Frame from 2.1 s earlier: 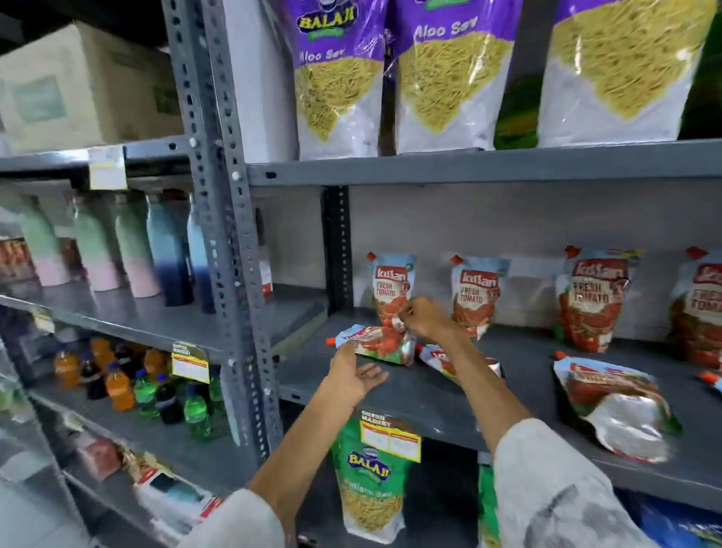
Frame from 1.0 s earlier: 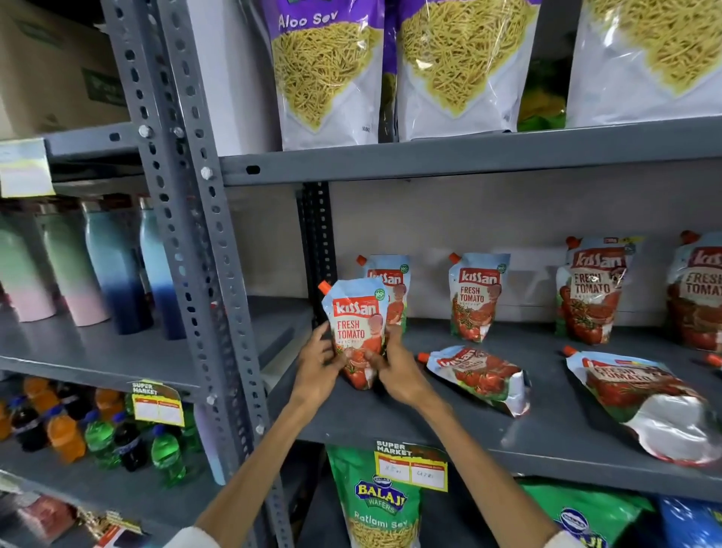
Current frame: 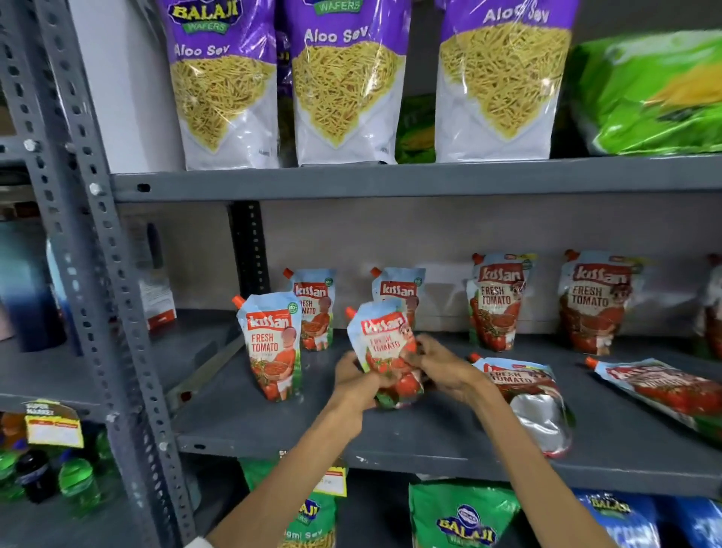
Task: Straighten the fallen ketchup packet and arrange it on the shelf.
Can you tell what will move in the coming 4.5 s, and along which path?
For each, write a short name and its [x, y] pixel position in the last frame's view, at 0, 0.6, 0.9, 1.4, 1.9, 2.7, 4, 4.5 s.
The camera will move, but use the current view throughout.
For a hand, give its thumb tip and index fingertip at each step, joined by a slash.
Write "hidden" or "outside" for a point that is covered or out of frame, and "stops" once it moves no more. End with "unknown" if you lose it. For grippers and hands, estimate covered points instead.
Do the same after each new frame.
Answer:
large Kissan ketchup pouch: [527, 401] [527, 401] [527, 401] [531, 399] [521, 322] [516, 338] stops
large Kissan ketchup pouch: [666, 392] [666, 392] [666, 392] [666, 392] [666, 392] [666, 392] [666, 341] [689, 341]
left hand: [400, 380]/[384, 359] [387, 386]/[362, 347] [458, 370]/[434, 357] [545, 397]/[535, 397] [538, 360]/[497, 323] [644, 376]/[607, 379] [665, 361]/[645, 333] outside
right hand: [399, 353]/[394, 344] [391, 357]/[402, 344] [507, 322]/[501, 325] [547, 378]/[543, 388] [557, 347]/[556, 312] [678, 337]/[678, 335] [704, 341]/[701, 332] outside

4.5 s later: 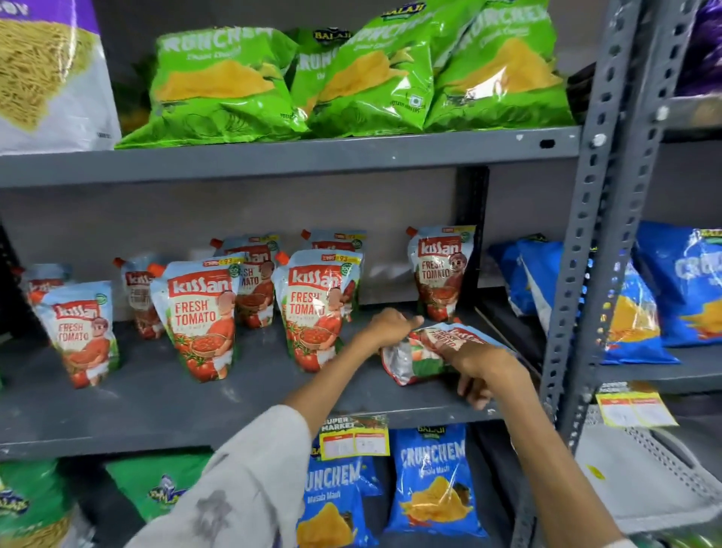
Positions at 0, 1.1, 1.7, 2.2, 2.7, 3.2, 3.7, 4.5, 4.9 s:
large Kissan ketchup pouch: [199, 318] [199, 318] [199, 318] [199, 318] [199, 318] [199, 318] [199, 318] [207, 317] [230, 320]
large Kissan ketchup pouch: [315, 307] [315, 307] [315, 307] [315, 307] [317, 307] [342, 306] [343, 304] [356, 304] [356, 304]
large Kissan ketchup pouch: [440, 350] [414, 314] [456, 302] stops
left hand: [425, 320]/[412, 337] [433, 372]/[403, 333] [472, 362]/[445, 325] [374, 335]/[372, 321] [307, 349]/[295, 325] [334, 343]/[319, 324] [313, 350]/[300, 327] [192, 364]/[180, 336] [207, 364]/[203, 334]
right hand: [439, 348]/[462, 392] [436, 324]/[438, 315] [467, 319]/[477, 315] [403, 316]/[405, 314] [306, 347]/[330, 312] [334, 342]/[353, 309] [338, 326]/[359, 329] [197, 357]/[219, 329] [219, 359]/[238, 336]

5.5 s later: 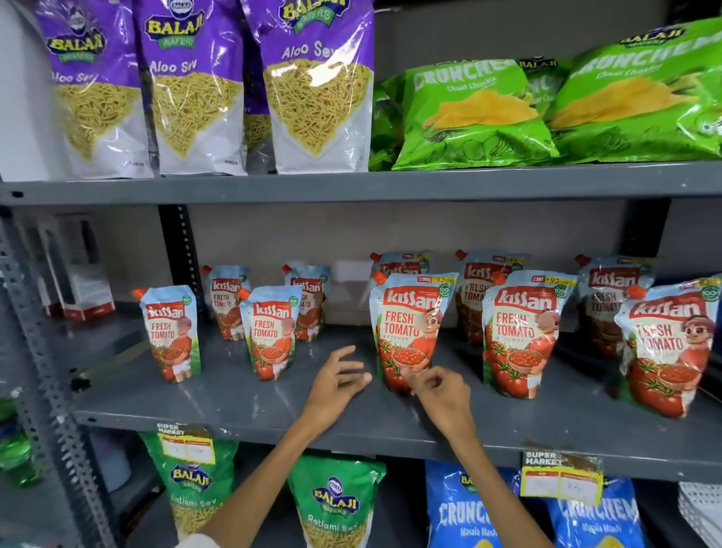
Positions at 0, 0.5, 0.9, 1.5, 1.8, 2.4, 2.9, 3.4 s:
small Kissan ketchup pouch: [171, 332] [171, 332] [171, 332] [171, 332] [171, 332] [173, 332] [190, 333] [202, 332]
small Kissan ketchup pouch: [271, 330] [272, 331] [274, 333] [292, 333] stops
left hand: [369, 378]/[356, 348] [258, 370]/[246, 356] [255, 367]/[253, 345] [278, 366]/[275, 347] [264, 369]/[259, 347] [147, 354]/[135, 338] [166, 361]/[164, 351] [177, 358]/[181, 346]
right hand: [404, 370]/[416, 388] [290, 368]/[300, 356] [259, 362]/[282, 343] [280, 363]/[300, 347] [283, 373]/[319, 353] [171, 364]/[192, 346] [164, 361]/[189, 341] [176, 359]/[199, 346]

